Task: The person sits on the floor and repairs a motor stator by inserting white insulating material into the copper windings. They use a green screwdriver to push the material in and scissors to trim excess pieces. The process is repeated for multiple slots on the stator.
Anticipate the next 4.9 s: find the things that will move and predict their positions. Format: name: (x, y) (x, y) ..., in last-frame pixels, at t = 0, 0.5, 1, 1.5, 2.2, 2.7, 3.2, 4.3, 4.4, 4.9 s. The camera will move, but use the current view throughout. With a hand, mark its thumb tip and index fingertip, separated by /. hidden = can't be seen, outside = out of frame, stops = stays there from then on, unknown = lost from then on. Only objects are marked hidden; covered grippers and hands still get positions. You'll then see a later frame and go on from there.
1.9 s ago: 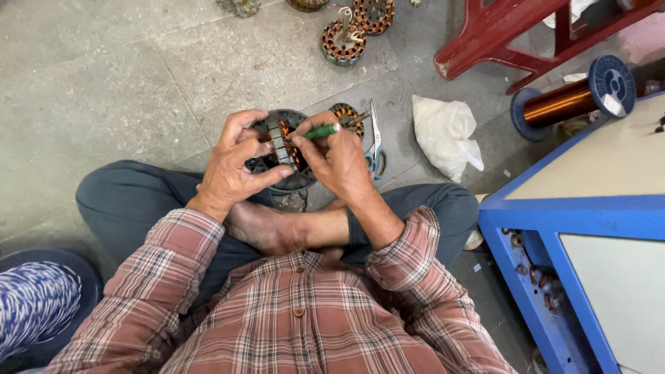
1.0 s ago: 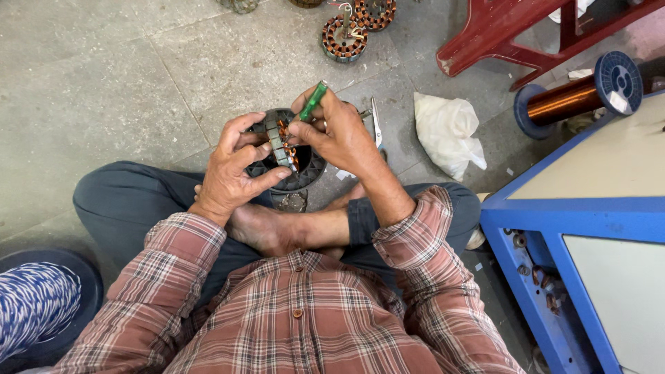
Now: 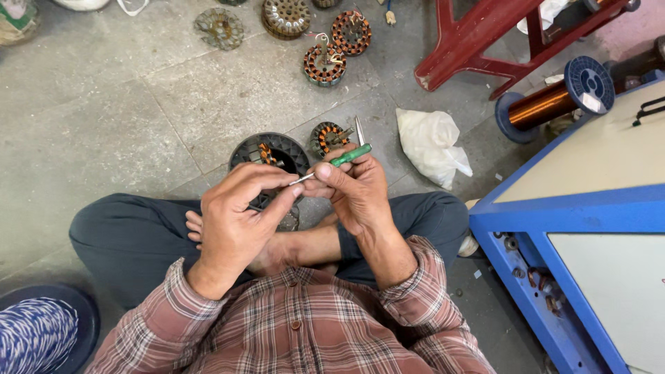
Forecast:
copper-wound stator with long shaft: (264, 159) (264, 159) (264, 159) (264, 159) (264, 159) (270, 172) (271, 172) (264, 165) stops
green screwdriver: (338, 161) (343, 166) (351, 169) (355, 174) (396, 146) (389, 162) stops
blue-handled scissors: (359, 133) (359, 133) (359, 133) (359, 133) (359, 133) (359, 133) (359, 133) (359, 133) (364, 137) (355, 148)
left hand: (296, 191)/(291, 177) (298, 189)/(294, 175) (297, 187)/(290, 175) (304, 189)/(297, 179) (277, 190)/(249, 143) (286, 209)/(259, 134) (288, 216)/(257, 136) (316, 209)/(327, 191) (316, 214)/(327, 198) (315, 212)/(322, 196)
right hand: (324, 168)/(327, 158) (324, 173)/(331, 164) (331, 167)/(343, 171) (327, 173)/(339, 178) (389, 161)/(397, 155) (348, 174)/(350, 169) (334, 184)/(344, 178) (357, 165)/(362, 159) (359, 163)/(365, 154) (360, 165)/(369, 151)

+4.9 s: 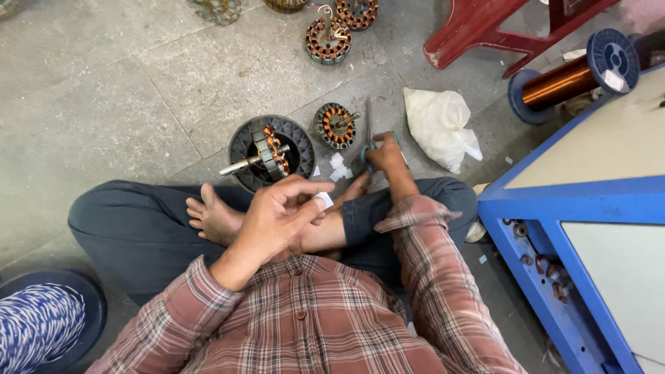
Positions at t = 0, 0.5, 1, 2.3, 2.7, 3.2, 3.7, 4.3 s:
blue-handled scissors: (370, 139) (367, 206) (347, 216) (369, 143) (370, 156) stops
small white insulating paper piece: (323, 201) (337, 170) (333, 163) (297, 210) (307, 211) (305, 218) (308, 219) (303, 217)
left hand: (323, 204)/(331, 188) (330, 172)/(330, 159) (330, 164)/(330, 152) (292, 215)/(291, 200) (301, 217)/(300, 204) (296, 224)/(301, 212) (301, 225)/(300, 216) (295, 228)/(298, 213)
right hand: (368, 151)/(377, 136) (357, 249)/(357, 193) (330, 265)/(344, 196) (365, 171)/(369, 140) (318, 217)/(313, 207) (316, 223)/(313, 213) (317, 225)/(315, 215) (310, 224)/(309, 212)

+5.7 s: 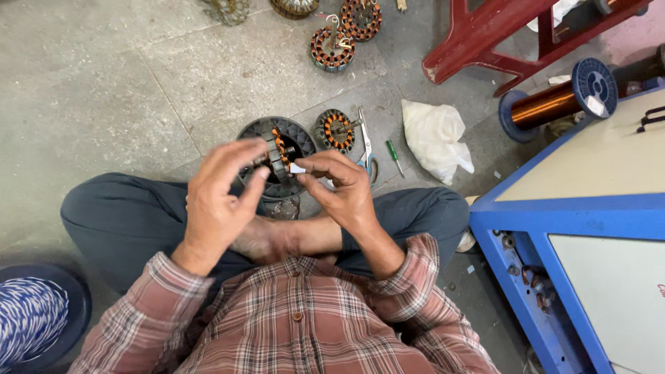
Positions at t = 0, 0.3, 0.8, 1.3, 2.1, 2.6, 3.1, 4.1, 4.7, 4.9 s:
small white insulating paper piece: (297, 168) (292, 160) (289, 158) (287, 158) (288, 159) (285, 157) hidden hidden hidden hidden
left hand: (266, 172)/(263, 146) (270, 170)/(268, 123) (270, 168)/(269, 123) (270, 168)/(269, 125) (270, 160)/(269, 124) (268, 163)/(266, 125) (266, 167)/(261, 155) (264, 163)/(262, 154) (260, 163)/(252, 146) (250, 171)/(244, 121)
right hand: (302, 179)/(300, 162) (296, 168)/(297, 154) (294, 167)/(297, 156) (292, 169)/(294, 159) (295, 166)/(292, 155) (293, 161)/(287, 150) (286, 160)/(282, 152) (288, 160)/(287, 149) (327, 153)/(328, 138) (374, 161)/(376, 156)

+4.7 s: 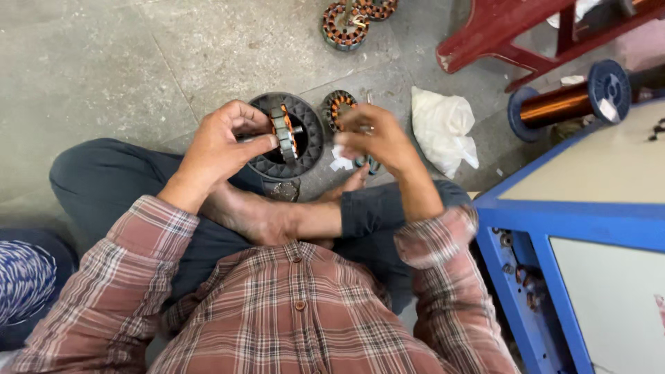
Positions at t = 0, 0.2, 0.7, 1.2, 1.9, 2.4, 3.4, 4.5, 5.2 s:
green screwdriver: (404, 146) (402, 145) (399, 144) (411, 124) (336, 152) (339, 137) (338, 149) (344, 152) (336, 136)
left hand: (272, 143)/(265, 125) (262, 151)/(260, 97) (303, 170)/(285, 78) (286, 153)/(295, 99) (285, 151)/(296, 100) (284, 150)/(295, 104) (279, 147)/(291, 102) (281, 148)/(293, 102) (297, 167)/(280, 133)
right hand: (341, 139)/(342, 123) (384, 151)/(386, 146) (405, 141)/(411, 134) (404, 135)/(410, 127) (311, 152)/(331, 139) (313, 141)/(334, 132) (310, 143)/(327, 136) (314, 146)/(326, 141) (311, 136)/(329, 117)

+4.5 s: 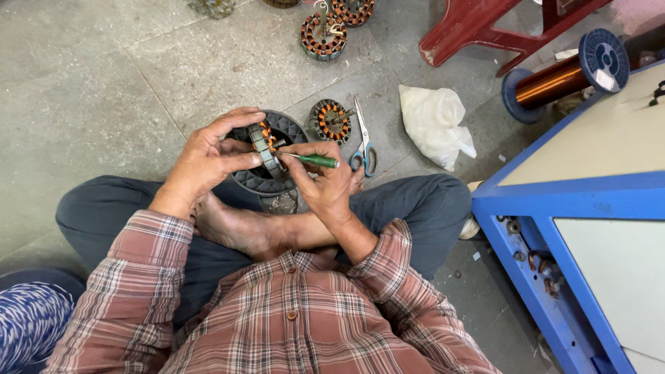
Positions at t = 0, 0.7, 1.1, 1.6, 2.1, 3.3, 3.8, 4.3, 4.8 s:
green screwdriver: (311, 159) (291, 143) (286, 147) (293, 121) (286, 111) (366, 132) stops
small white insulating paper piece: hidden hidden hidden hidden hidden hidden (336, 152) (309, 200) (309, 195)
left hand: (257, 163)/(261, 117) (272, 179)/(251, 149) (275, 175)/(246, 161) (273, 174)/(245, 162) (273, 175)/(247, 162) (276, 172)/(231, 101) (252, 170)/(228, 141) (304, 204)/(305, 191) (306, 204)/(306, 188)
right hand: (286, 157)/(297, 150) (280, 147)/(294, 127) (278, 150)/(287, 134) (277, 138)/(288, 105) (275, 138)/(281, 103) (333, 158)/(345, 148) (345, 154)/(344, 146) (326, 196)/(324, 186) (361, 155)/(371, 142)

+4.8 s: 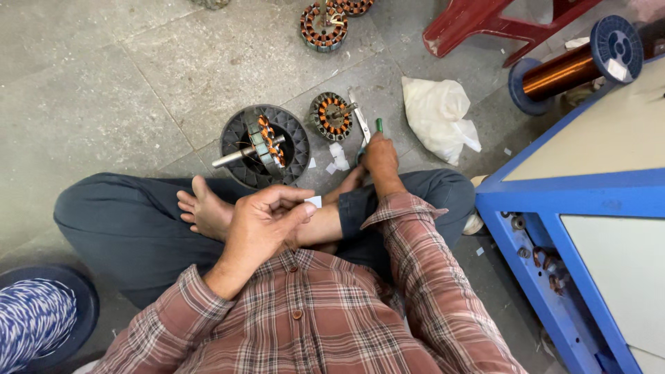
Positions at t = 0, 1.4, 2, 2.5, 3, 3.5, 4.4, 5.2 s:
blue-handled scissors: (365, 133) (319, 212) (370, 146) stops
small white insulating paper piece: (313, 202) (304, 155) (286, 207) (301, 209) (302, 218) (303, 219) (299, 219) (297, 217)
left hand: (309, 211)/(310, 194) (304, 159)/(302, 145) (284, 213)/(281, 191) (294, 217)/(295, 205) (293, 225)/(296, 213) (295, 225)/(293, 214) stops
right hand: (366, 154)/(377, 140) (314, 265)/(322, 198) (372, 162)/(370, 135) (307, 219)/(305, 206) stops

